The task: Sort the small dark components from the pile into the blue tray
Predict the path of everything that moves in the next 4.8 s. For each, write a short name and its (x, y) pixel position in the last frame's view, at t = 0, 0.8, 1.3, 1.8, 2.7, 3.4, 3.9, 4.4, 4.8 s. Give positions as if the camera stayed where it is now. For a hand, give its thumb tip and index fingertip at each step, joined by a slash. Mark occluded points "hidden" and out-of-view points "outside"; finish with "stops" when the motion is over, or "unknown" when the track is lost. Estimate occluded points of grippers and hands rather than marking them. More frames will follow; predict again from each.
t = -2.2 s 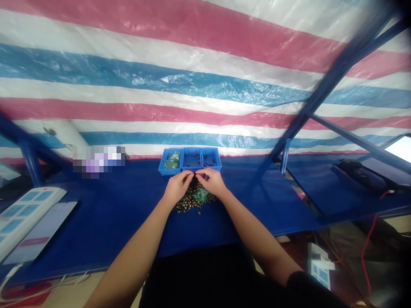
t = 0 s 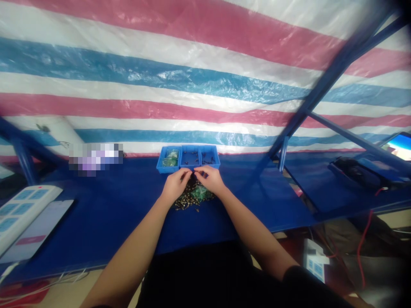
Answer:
small dark component: (193, 170) (194, 170) (194, 171) (206, 163) hidden hidden hidden hidden hidden
small dark component: hidden hidden hidden hidden (199, 177) (195, 172) stops
right hand: (197, 174)/(194, 170) (197, 174)/(195, 172) (198, 174)/(195, 172) (207, 164)/(207, 163) (201, 180)/(198, 179) (197, 175)/(197, 173) stops

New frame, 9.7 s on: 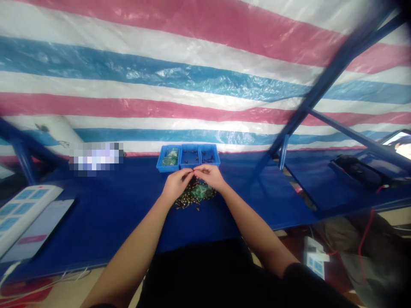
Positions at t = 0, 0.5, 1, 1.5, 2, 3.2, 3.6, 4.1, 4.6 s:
right hand: (196, 174)/(194, 170) (196, 174)/(194, 170) (196, 174)/(194, 170) (196, 174)/(194, 170) (196, 174)/(194, 170) (196, 174)/(194, 171) (195, 175)/(194, 171) (196, 174)/(194, 171) (196, 169)/(195, 159)

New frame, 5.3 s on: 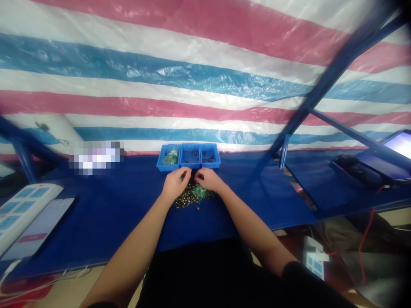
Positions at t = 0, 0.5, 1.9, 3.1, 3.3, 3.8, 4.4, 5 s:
small dark component: hidden (198, 176) (196, 169) stops
right hand: (196, 179)/(195, 179) (199, 176)/(198, 177) (197, 171)/(198, 169) stops

